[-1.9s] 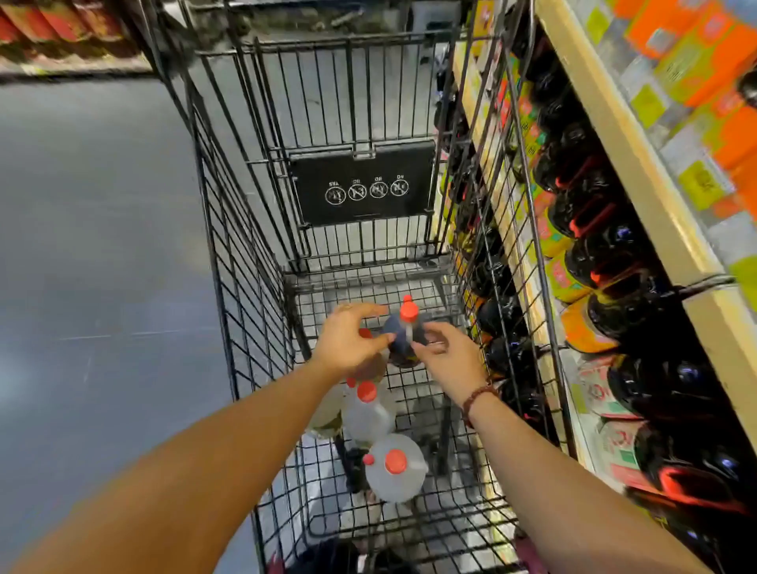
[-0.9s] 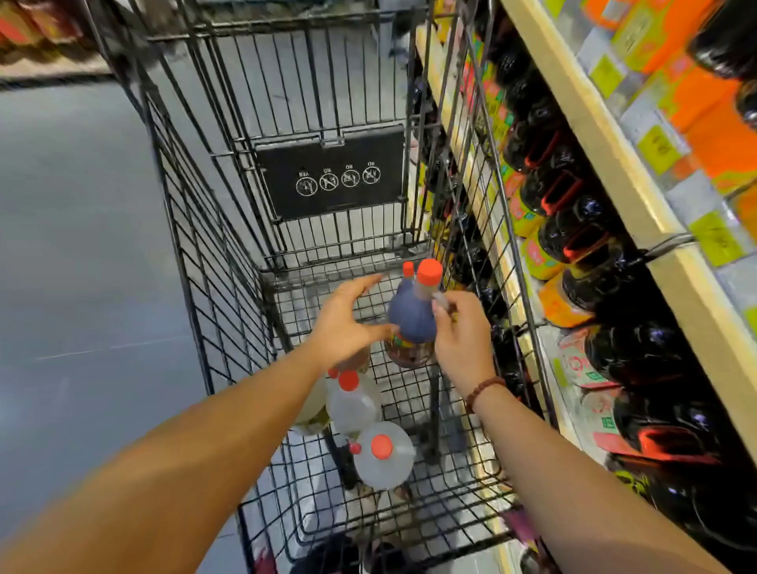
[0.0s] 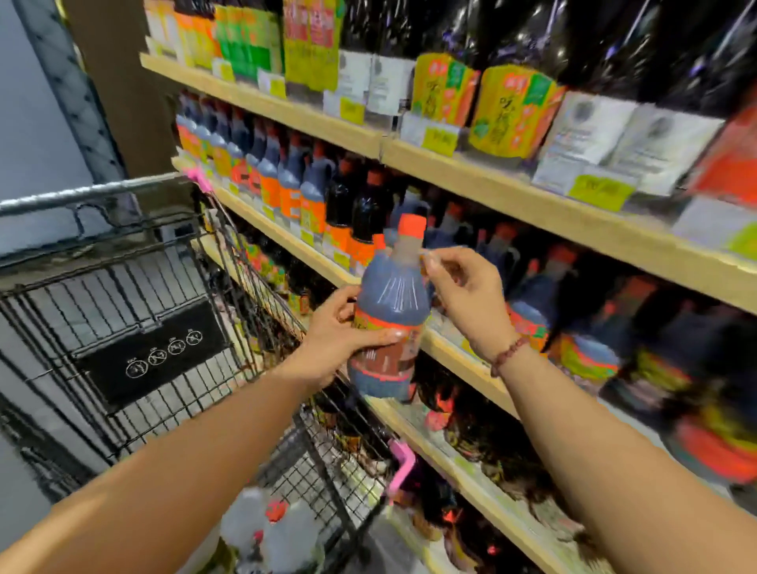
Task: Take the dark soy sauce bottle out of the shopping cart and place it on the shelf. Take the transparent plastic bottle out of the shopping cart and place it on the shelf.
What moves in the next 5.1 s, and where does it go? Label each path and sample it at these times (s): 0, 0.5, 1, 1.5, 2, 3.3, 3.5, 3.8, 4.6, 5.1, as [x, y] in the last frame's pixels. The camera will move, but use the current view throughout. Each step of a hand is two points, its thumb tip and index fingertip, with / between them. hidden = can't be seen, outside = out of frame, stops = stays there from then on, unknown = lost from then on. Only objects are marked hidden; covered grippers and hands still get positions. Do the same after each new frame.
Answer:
dark soy sauce bottle with red cap: [390, 317] [561, 370] [687, 430] [707, 377] [667, 392] [665, 385] [665, 385] [660, 392] [660, 392] hidden
left hand: [398, 342]/[379, 299] [592, 406]/[548, 354] [745, 473]/[676, 411] [739, 387]/[706, 356] [700, 414]/[640, 366] [665, 381]/[648, 345] [665, 382]/[647, 345] [648, 388]/[636, 357] [320, 383]/[321, 374] [232, 470]/[223, 458]
right hand: [425, 261]/[422, 264] [581, 433]/[616, 364] [693, 463]/[746, 432] [692, 394]/[749, 396] [653, 422]/[703, 402] [677, 386]/[723, 382] [682, 388]/[721, 383] [694, 404]/[734, 395] [390, 378]/[400, 361] [284, 463]/[294, 437]

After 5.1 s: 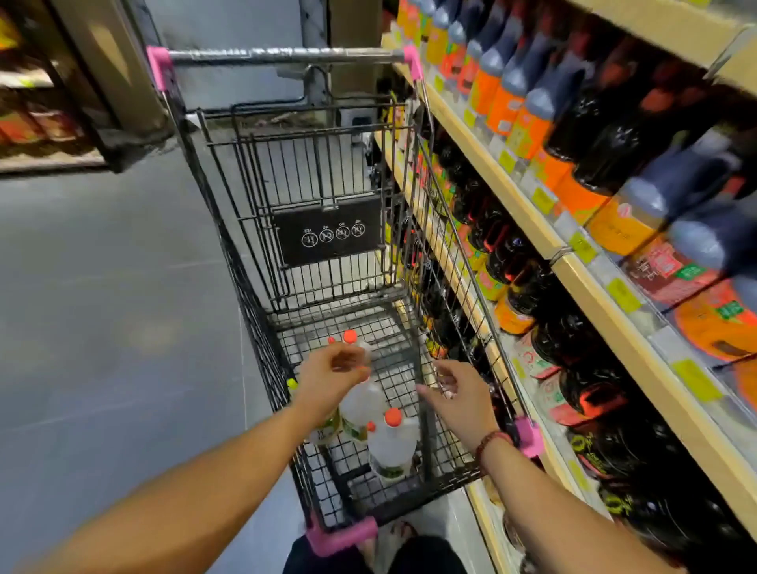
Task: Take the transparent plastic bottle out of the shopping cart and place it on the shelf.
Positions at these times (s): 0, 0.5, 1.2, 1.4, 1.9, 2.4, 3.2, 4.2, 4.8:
clear bottle with red cap and green label: [393, 445] [393, 445] [393, 438] [393, 434] [426, 357] [511, 208] hidden hidden hidden
left hand: [372, 369]/[368, 355] [381, 438]/[370, 408] [402, 439]/[389, 415] [406, 436]/[391, 410] [440, 357]/[419, 345] [564, 118]/[549, 99] unknown
right hand: [416, 386]/[430, 367] [396, 443]/[405, 405] [389, 458]/[387, 419] [388, 452]/[385, 414] [424, 376]/[424, 338] [537, 158]/[537, 127] unknown

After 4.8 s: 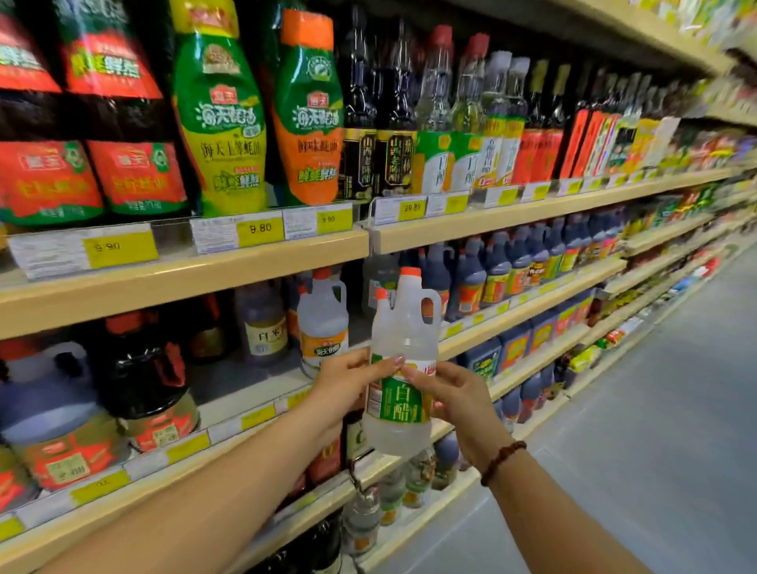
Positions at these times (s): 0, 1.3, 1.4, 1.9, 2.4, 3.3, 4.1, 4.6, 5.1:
clear bottle with red cap and green label: [401, 369] [386, 302] [385, 303] [389, 304] [378, 301] [353, 288] [353, 295] [353, 295] hidden
left hand: [404, 358]/[402, 353] [391, 304]/[376, 297] [389, 308]/[372, 299] [388, 320]/[366, 302] [383, 324]/[368, 297] [358, 297]/[341, 284] [381, 345]/[378, 325] [223, 503]/[200, 496] unknown
right hand: [405, 371]/[405, 362] [395, 306]/[390, 295] [394, 311]/[389, 297] [402, 317]/[403, 285] [389, 318]/[388, 301] [358, 305]/[359, 271] [381, 330]/[378, 316] [236, 487]/[227, 469] outside

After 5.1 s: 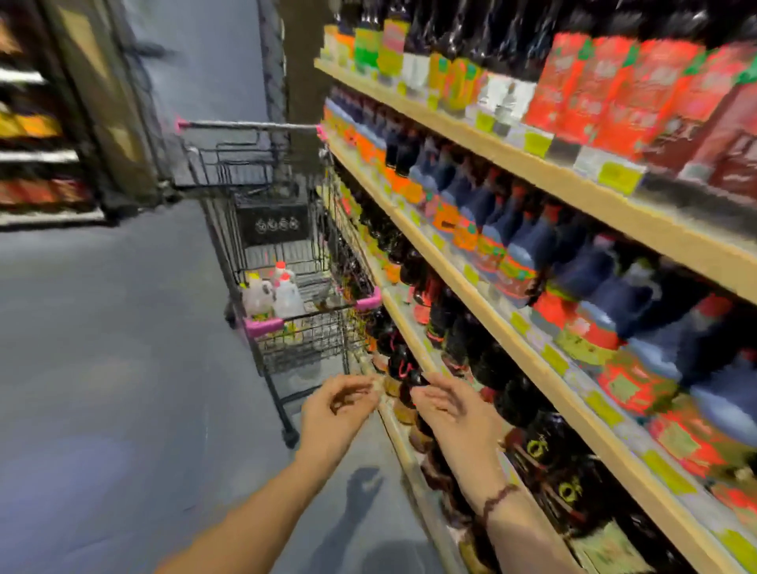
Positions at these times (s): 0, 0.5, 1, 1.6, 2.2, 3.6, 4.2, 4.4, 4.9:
clear bottle with red cap and green label: [289, 304] [289, 304] [289, 304] [289, 304] [291, 300] [343, 196] [451, 292] [507, 396] outside
left hand: [375, 397]/[375, 385] [297, 327]/[292, 318] [274, 274]/[268, 267] [281, 287]/[275, 280] [285, 288]/[279, 289] [337, 190]/[344, 182] [436, 282]/[460, 264] [487, 390]/[526, 363] outside
right hand: [418, 401]/[421, 382] [346, 313]/[347, 302] [306, 269]/[309, 258] [293, 286]/[296, 280] [293, 284]/[293, 289] [348, 169]/[369, 152] [437, 288]/[473, 275] [488, 392]/[537, 389] outside

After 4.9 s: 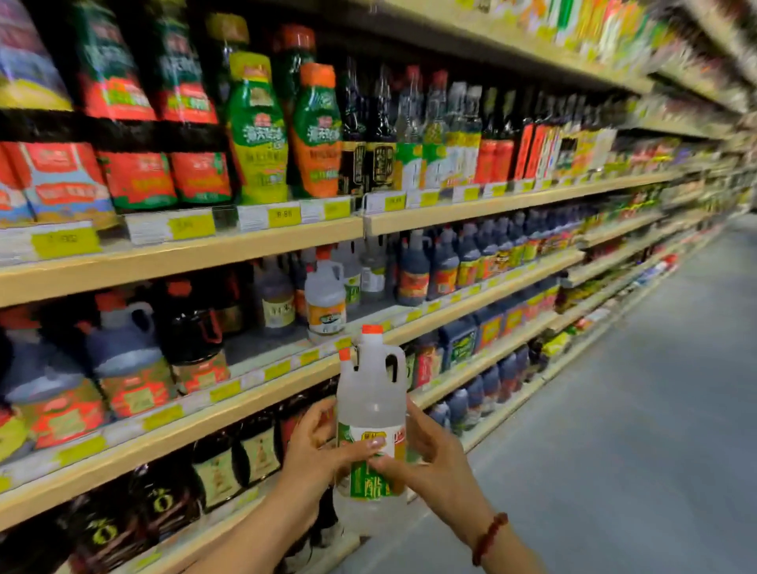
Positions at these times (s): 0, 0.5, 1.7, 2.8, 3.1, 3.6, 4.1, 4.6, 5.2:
clear bottle with red cap and green label: [370, 436] [391, 341] [371, 288] [359, 290] [358, 291] [358, 291] [359, 292] [359, 292] hidden
left hand: [387, 451]/[353, 401] [396, 337]/[378, 314] [383, 280]/[369, 279] [369, 296]/[348, 286] [368, 298]/[348, 286] [371, 297]/[348, 287] [363, 328]/[359, 316] [244, 494]/[220, 498] unknown
right hand: [371, 458]/[390, 395] [393, 342]/[399, 312] [386, 280]/[380, 262] [375, 281]/[371, 269] [375, 282]/[372, 271] [374, 282]/[368, 273] [372, 314]/[369, 300] [279, 438]/[260, 418] outside

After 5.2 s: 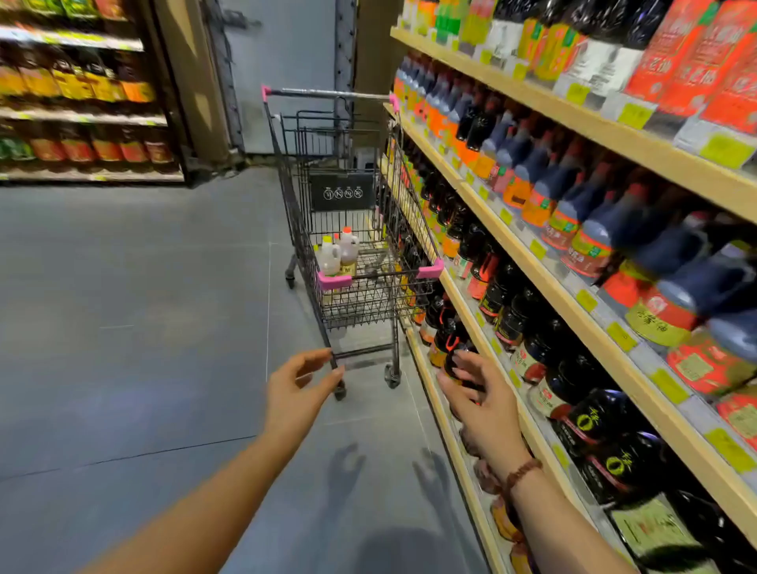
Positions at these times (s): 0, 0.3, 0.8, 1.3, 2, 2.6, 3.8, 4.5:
clear vinegar bottle with yellow cap: [329, 258] [329, 258] [329, 258] [329, 258] [328, 256] [331, 261] [400, 122] [438, 71]
left hand: [343, 370]/[335, 353] [344, 315]/[337, 300] [362, 248]/[353, 236] [349, 233]/[341, 226] [337, 245]/[314, 244] [343, 242]/[324, 245] [398, 123]/[397, 104] [432, 72]/[434, 51]
right hand: [440, 377]/[452, 352] [420, 314]/[428, 293] [403, 252]/[409, 239] [372, 229]/[377, 220] [342, 248]/[342, 243] [341, 250]/[339, 254] [425, 69]/[417, 86] [443, 65]/[457, 48]

